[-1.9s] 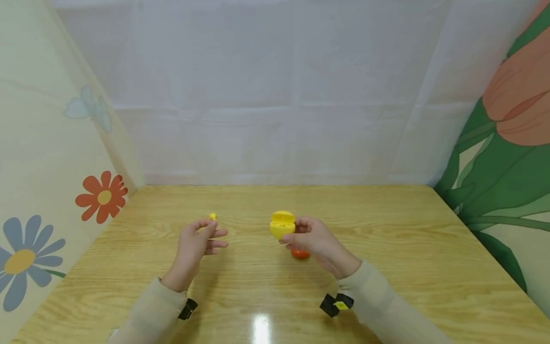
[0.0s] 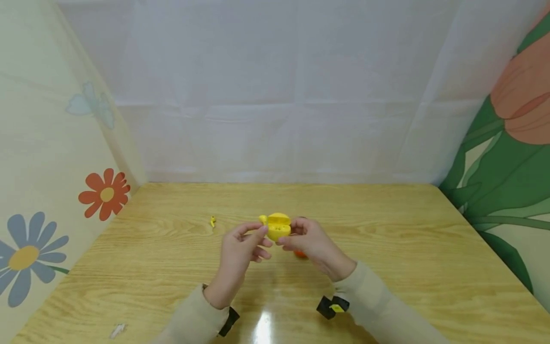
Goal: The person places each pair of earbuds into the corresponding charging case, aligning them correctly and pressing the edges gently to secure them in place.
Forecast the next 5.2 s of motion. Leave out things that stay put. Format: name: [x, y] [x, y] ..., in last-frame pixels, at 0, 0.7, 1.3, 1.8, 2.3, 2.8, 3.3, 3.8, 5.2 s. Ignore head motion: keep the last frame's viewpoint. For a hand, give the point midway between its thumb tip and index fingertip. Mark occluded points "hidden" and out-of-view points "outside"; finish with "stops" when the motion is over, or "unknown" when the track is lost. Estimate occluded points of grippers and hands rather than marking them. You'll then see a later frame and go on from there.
yellow earbud: [263, 220] [274, 221] [274, 224] [276, 223] [277, 223] stops
left hand: [270, 228] [281, 228] [274, 221] [256, 227] [235, 232] [226, 230] [222, 229] [217, 228] [222, 225]

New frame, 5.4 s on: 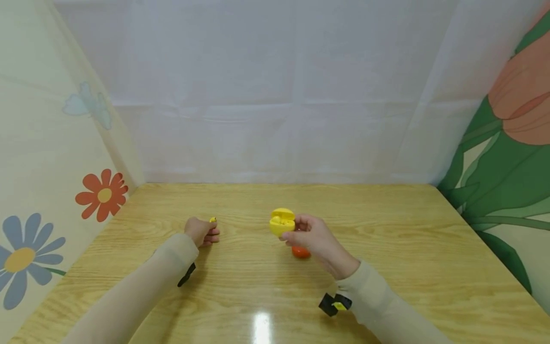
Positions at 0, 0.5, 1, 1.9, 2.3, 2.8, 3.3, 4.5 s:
yellow earbud: [213, 220] [212, 218] [216, 214] [225, 208] [231, 208] [236, 209] [239, 212] [262, 212]
left hand: [219, 227] [219, 226] [221, 220] [232, 214] [237, 214] [241, 217] [243, 219] [266, 220]

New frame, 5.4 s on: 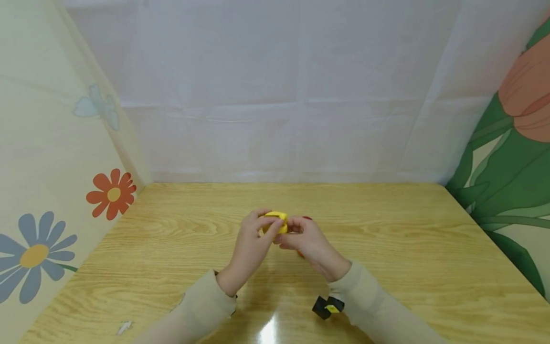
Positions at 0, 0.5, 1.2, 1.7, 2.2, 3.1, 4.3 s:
yellow earbud charging case: [277, 223] [276, 223] [276, 224] [280, 222] [283, 223] [289, 217] [299, 214]
left hand: [288, 225] [284, 223] [287, 221] [275, 213] [277, 216] [287, 215] [298, 211]
right hand: [279, 233] [277, 233] [281, 233] [285, 231] [289, 232] [299, 217] [310, 212]

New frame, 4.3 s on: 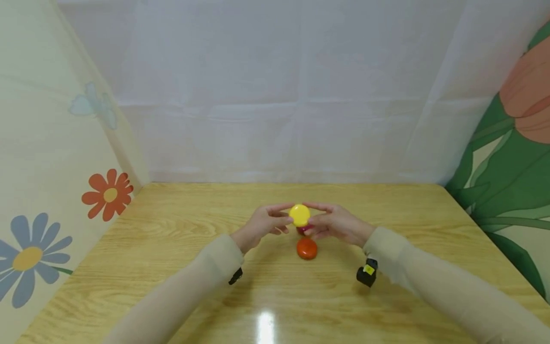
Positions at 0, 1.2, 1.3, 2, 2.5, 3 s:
yellow earbud charging case: [299, 215] [304, 201] [305, 201] [304, 201] [304, 205] [303, 207]
left hand: [298, 212] [302, 200] [303, 201] [304, 202] [303, 206] [303, 210]
right hand: [310, 214] [314, 199] [314, 199] [314, 202] [313, 205] [313, 208]

